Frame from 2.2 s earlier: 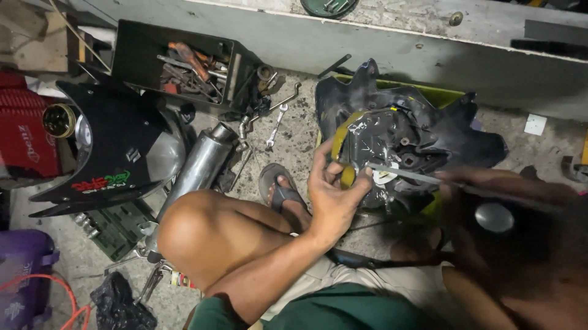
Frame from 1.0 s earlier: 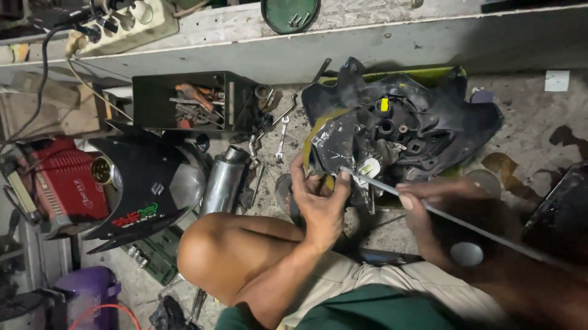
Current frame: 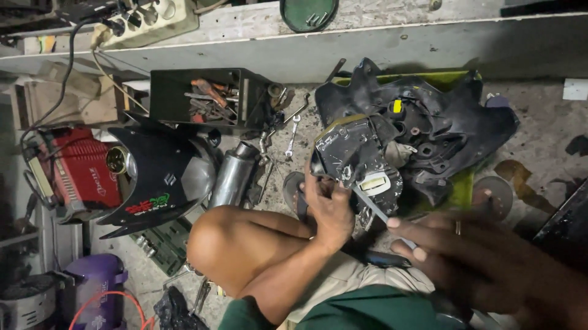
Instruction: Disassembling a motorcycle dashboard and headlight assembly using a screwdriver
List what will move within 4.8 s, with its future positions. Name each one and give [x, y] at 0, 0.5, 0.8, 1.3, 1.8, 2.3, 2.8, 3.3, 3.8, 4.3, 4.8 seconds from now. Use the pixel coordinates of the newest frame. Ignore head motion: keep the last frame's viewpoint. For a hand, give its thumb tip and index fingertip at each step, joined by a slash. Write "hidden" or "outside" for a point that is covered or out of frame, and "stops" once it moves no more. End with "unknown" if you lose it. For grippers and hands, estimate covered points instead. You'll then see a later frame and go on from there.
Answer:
black and yellow motorcycle dashboard unit: [356, 165] [359, 169] [359, 168] [357, 170] [355, 170] [355, 170] [359, 170] [370, 157] [400, 171] [390, 184] [394, 180]
black screwdriver handle with metal cap: [450, 316] [478, 282] [487, 291] hidden hidden hidden hidden [549, 203] [415, 180] [417, 174] hidden
long metal screwdriver shaft: [395, 227] [426, 224] [420, 226] [399, 214] [412, 207] [401, 208] [406, 207] [436, 214] [393, 164] [405, 153] [425, 151]
left hand: [340, 185]/[322, 147] [341, 186]/[323, 146] [344, 189]/[325, 149] [343, 190]/[323, 149] [340, 195]/[322, 148] [341, 195]/[321, 150] [343, 194]/[323, 148] [354, 159]/[344, 139] [389, 163]/[382, 146] [392, 174]/[373, 164] [416, 192]/[394, 166]
right hand: [424, 265]/[405, 238] [429, 242]/[407, 217] [437, 255]/[406, 224] [459, 259]/[418, 231] [479, 216]/[461, 209] [462, 263]/[424, 228] [454, 210]/[449, 217] [474, 199]/[477, 192] [414, 184]/[406, 167] [397, 183]/[398, 171] [412, 179]/[401, 164]

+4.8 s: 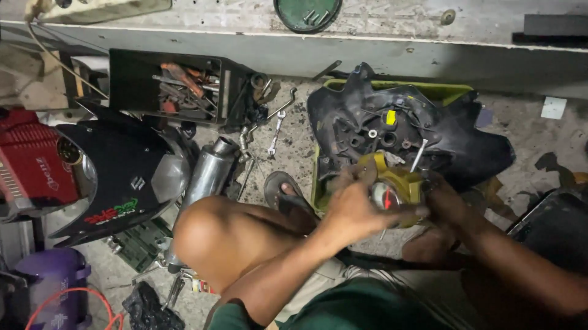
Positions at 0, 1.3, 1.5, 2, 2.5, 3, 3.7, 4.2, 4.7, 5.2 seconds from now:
black and yellow motorcycle dashboard unit: [388, 188] [419, 154] [440, 164] [431, 172] [410, 158] [436, 188] [404, 210] [386, 189] [389, 164] [412, 133]
black screwdriver handle with metal cap: hidden outside outside [495, 187] [587, 180] [510, 175] [465, 195] [520, 175] outside outside
long metal screwdriver shaft: [418, 158] [565, 165] outside [501, 156] outside [532, 160] [467, 166] [488, 173] [572, 168] outside
left hand: [418, 210]/[390, 174] [374, 192]/[376, 122] [376, 206]/[382, 127] [378, 213]/[389, 143] [365, 196]/[368, 135] [365, 211]/[372, 164] [377, 196]/[381, 187] [367, 180]/[366, 161] [368, 146]/[363, 139] [396, 119]/[380, 100]
right hand: [403, 186]/[392, 169] [523, 160]/[512, 144] [528, 173]/[521, 147] [451, 181]/[462, 141] [527, 178]/[528, 133] [474, 187]/[467, 141] [435, 212]/[418, 174] [467, 179]/[465, 148] outside outside

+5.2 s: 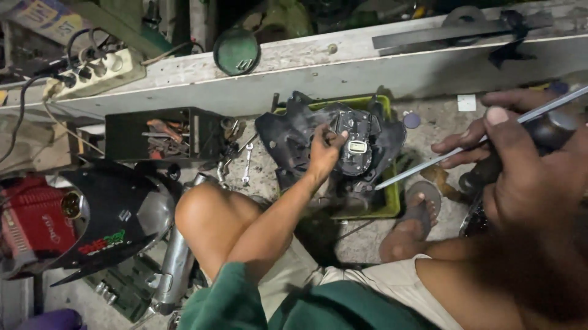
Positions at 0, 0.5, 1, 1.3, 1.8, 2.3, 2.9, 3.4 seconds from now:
black and yellow motorcycle dashboard unit: [353, 142] [370, 140] [377, 131] stops
black screwdriver handle with metal cap: [547, 133] [548, 130] [458, 131] [470, 123] [498, 96] [490, 102] [438, 130] [423, 199]
long metal screwdriver shaft: [478, 140] [492, 135] [428, 146] [397, 152] [406, 159] [402, 157] [379, 166] [358, 175]
left hand: [345, 136]/[332, 125] [365, 137]/[342, 122] [391, 191]/[401, 171] [377, 199]/[385, 178] [363, 198]/[376, 182] [360, 194]/[373, 179] [359, 183]/[359, 167] [338, 168]/[326, 140]
right hand: [500, 116]/[498, 94] [500, 118]/[498, 99] [421, 134]/[420, 119] [432, 120]/[433, 101] outside/[511, 74] [576, 47]/[502, 79] [447, 96]/[422, 120] [413, 212]/[383, 178]

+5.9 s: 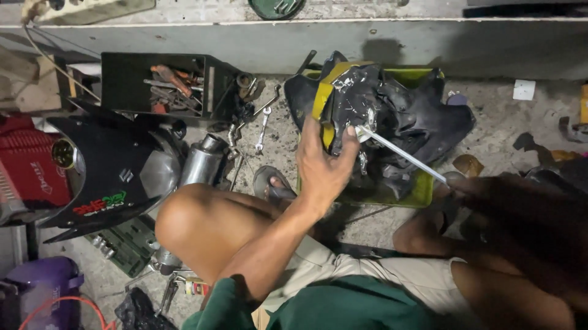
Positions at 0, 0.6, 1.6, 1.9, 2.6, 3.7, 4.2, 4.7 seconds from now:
black and yellow motorcycle dashboard unit: [347, 108] [353, 108] hidden hidden [472, 105] [430, 122] [429, 130] [446, 147]
black screwdriver handle with metal cap: [464, 191] [455, 191] [443, 172] [456, 179] [500, 222] [476, 225] [474, 211] [451, 235]
long metal screwdriver shaft: [401, 154] [392, 153] [378, 109] [391, 112] [448, 163] [415, 171] [405, 166] [389, 183]
left hand: [346, 132]/[331, 110] [349, 131]/[323, 104] [378, 77]/outside [387, 82]/outside [368, 114]/[357, 119] [355, 133]/[345, 116] [342, 145]/[333, 118] [353, 154]/[345, 114]
right hand: [529, 281]/[498, 183] [467, 254]/[429, 191] [427, 177]/[420, 141] [437, 186]/[433, 145] [495, 253]/[493, 200] [475, 263]/[473, 213] [475, 238]/[470, 195] [442, 244]/[422, 200]

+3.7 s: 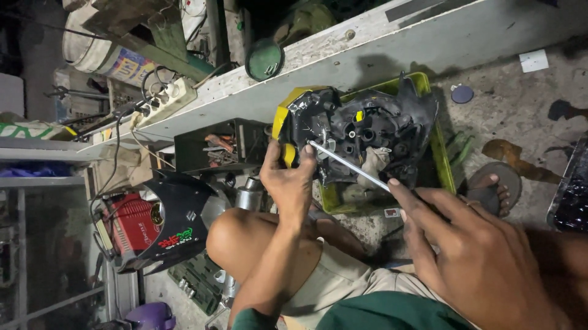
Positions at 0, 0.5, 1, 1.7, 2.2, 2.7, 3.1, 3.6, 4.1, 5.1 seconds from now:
black and yellow motorcycle dashboard unit: [305, 126] [302, 130] [314, 137] [311, 144] [316, 149] [324, 153] [318, 153] [311, 147] [305, 138] [316, 148]
black screwdriver handle with metal cap: [412, 200] [416, 191] [422, 222] [413, 216] [424, 227] [435, 218] [418, 208] [431, 213] [435, 185] [403, 185]
long metal screwdriver shaft: [349, 166] [348, 165] [356, 184] [355, 184] [357, 187] [362, 183] [353, 178] [357, 178] [361, 164] [349, 167]
left hand: [308, 149]/[298, 140] [302, 160]/[287, 142] [312, 165]/[289, 137] [312, 171]/[289, 143] [317, 173]/[299, 154] [322, 173]/[302, 152] [319, 173]/[303, 158] [313, 170]/[292, 151] [315, 159]/[285, 144] [324, 164]/[295, 137]
right hand: [423, 234]/[404, 190] [430, 216]/[402, 177] [415, 231]/[390, 194] [413, 224]/[407, 197] [417, 249]/[413, 215] [428, 206]/[425, 192] [420, 234]/[414, 208] [419, 228]/[421, 193] [448, 196]/[449, 170] [401, 173]/[405, 178]

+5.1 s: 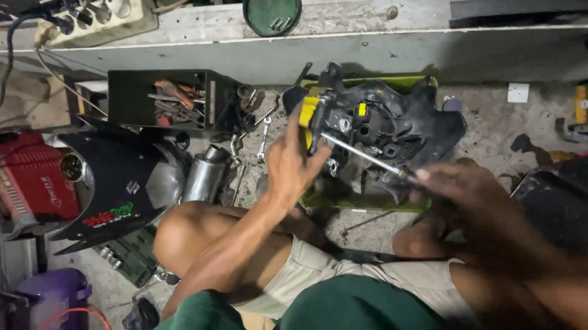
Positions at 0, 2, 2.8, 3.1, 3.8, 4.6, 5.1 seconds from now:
black and yellow motorcycle dashboard unit: [323, 121] [324, 111] [318, 110] [323, 109] [318, 113] [325, 120] [329, 115]
black screwdriver handle with metal cap: [423, 185] [424, 173] [418, 165] [417, 174] [413, 159] [422, 169] [421, 179]
long metal screwdriver shaft: [361, 153] [363, 144] [360, 139] [362, 143] [355, 137] [363, 146] [363, 147]
left hand: [328, 143]/[300, 103] [320, 126]/[295, 86] [318, 131]/[295, 90] [320, 131]/[297, 89] [319, 129]/[297, 96] [325, 136]/[306, 103] [328, 134]/[311, 96]
right hand: [427, 174]/[422, 176] [427, 172]/[424, 162] [417, 172]/[421, 150] [417, 178]/[409, 170] [419, 182]/[417, 154] [415, 177]/[415, 165] [410, 191]/[398, 164]

